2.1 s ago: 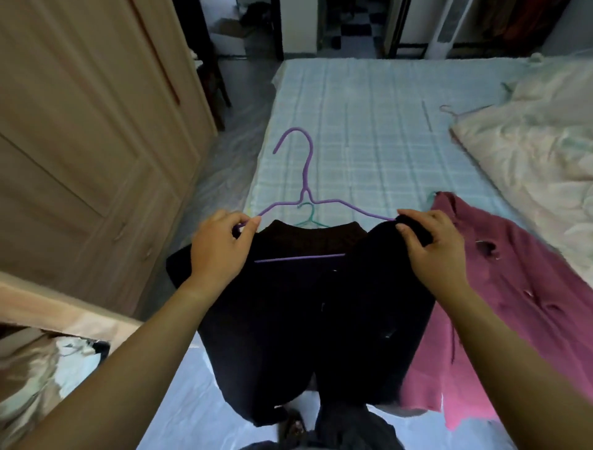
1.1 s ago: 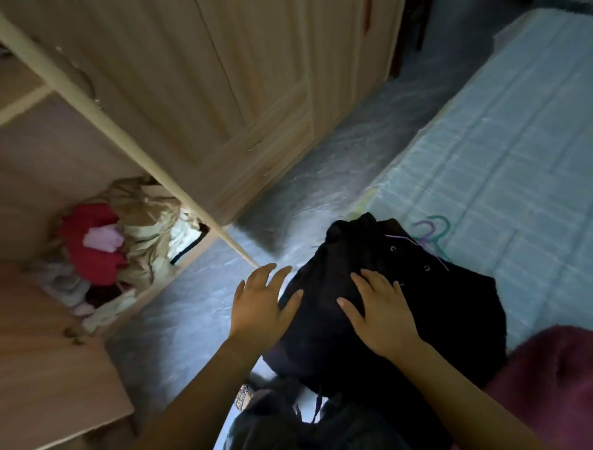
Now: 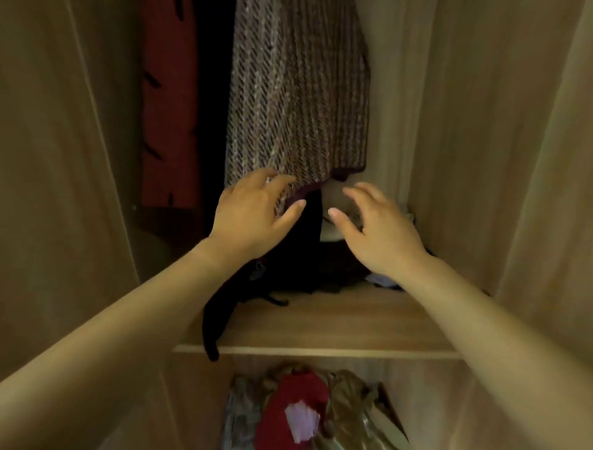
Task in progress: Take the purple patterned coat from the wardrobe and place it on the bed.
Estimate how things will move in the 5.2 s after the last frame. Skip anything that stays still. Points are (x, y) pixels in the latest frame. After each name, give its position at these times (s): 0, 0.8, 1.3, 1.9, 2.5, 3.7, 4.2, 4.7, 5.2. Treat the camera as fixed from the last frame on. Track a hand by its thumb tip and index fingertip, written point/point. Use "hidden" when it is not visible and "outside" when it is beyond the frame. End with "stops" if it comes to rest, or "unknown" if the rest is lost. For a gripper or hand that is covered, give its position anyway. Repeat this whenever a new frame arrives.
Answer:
purple patterned coat with pale hanger: (296, 93) (288, 76) (341, 58) (340, 43) (368, 32) (343, 26) (360, 40) (381, 26) (390, 89)
left hand: (302, 200)/(289, 177) (259, 22)/outside outside outside outside (343, 17)/outside (342, 14)/outside outside (362, 15)/(362, 3)
right hand: (333, 208)/(344, 183) (282, 25)/outside outside outside outside outside outside outside (447, 3)/outside

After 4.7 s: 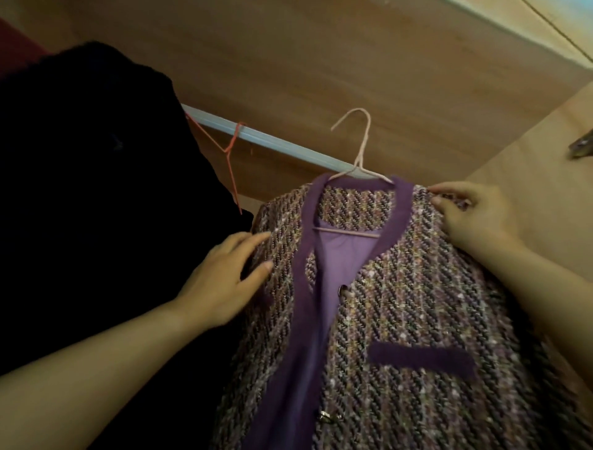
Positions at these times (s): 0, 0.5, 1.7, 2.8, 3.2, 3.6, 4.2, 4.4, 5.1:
purple patterned coat with pale hanger: (357, 339) outside hidden hidden hidden hidden hidden hidden hidden
left hand: (276, 259)/(271, 228) (322, 311)/(319, 290) unknown
right hand: (434, 194)/(425, 191) (476, 341)/(469, 324) unknown

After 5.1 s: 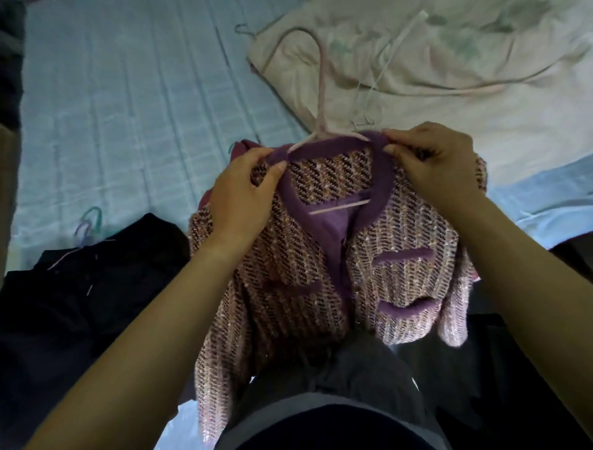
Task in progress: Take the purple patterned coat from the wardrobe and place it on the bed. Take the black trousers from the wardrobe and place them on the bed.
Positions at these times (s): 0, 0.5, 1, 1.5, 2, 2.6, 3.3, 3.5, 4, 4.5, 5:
purple patterned coat with pale hanger: (343, 260) (321, 248) (302, 255) (302, 255) hidden hidden hidden hidden hidden hidden hidden
left hand: (281, 157)/(276, 150) (280, 164)/(262, 151) (286, 230)/(261, 227) outside unknown
right hand: (388, 145)/(389, 130) (326, 140)/(322, 138) (306, 212)/(305, 204) outside/(131, 403) outside unknown

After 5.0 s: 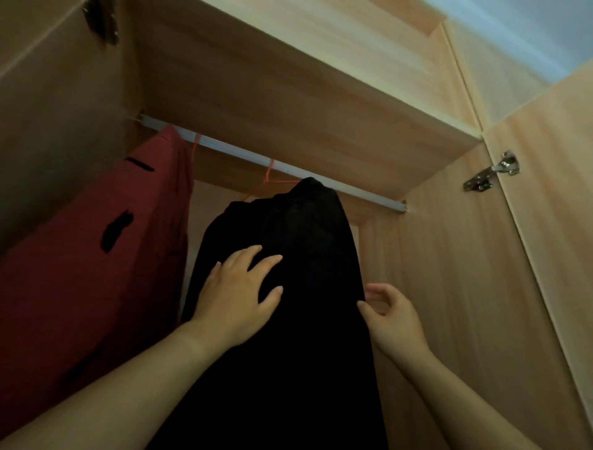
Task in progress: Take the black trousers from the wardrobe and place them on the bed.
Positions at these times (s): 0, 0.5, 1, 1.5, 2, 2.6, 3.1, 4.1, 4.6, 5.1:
black trousers with orange hanger: (283, 343) (285, 311) (271, 288) (277, 285) (294, 281) (303, 272) (297, 278) outside outside hidden
left hand: (282, 281)/(281, 247) (301, 271)/(299, 242) (284, 256)/(279, 234) (272, 252)/(267, 229) (285, 247)/(282, 221) (286, 244)/(284, 219) (282, 249)/(282, 224) (245, 424)/(229, 396) outside unknown
right hand: (357, 300)/(359, 288) (337, 268)/(346, 241) (305, 199)/(307, 192) (310, 197)/(308, 197) (328, 191)/(326, 189) (339, 182)/(334, 179) (345, 190)/(340, 188) (334, 410)/(336, 404) outside unknown

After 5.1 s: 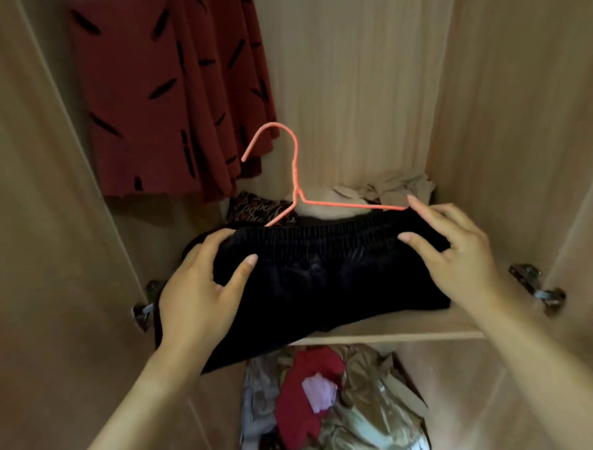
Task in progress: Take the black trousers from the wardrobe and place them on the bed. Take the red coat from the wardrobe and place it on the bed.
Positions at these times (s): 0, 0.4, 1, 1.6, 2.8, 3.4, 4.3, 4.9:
black trousers with orange hanger: (310, 283) outside hidden hidden hidden hidden hidden hidden
left hand: (251, 255)/(236, 230) outside/(215, 414) unknown
right hand: (402, 230)/(412, 193) (456, 366)/(451, 317) outside unknown

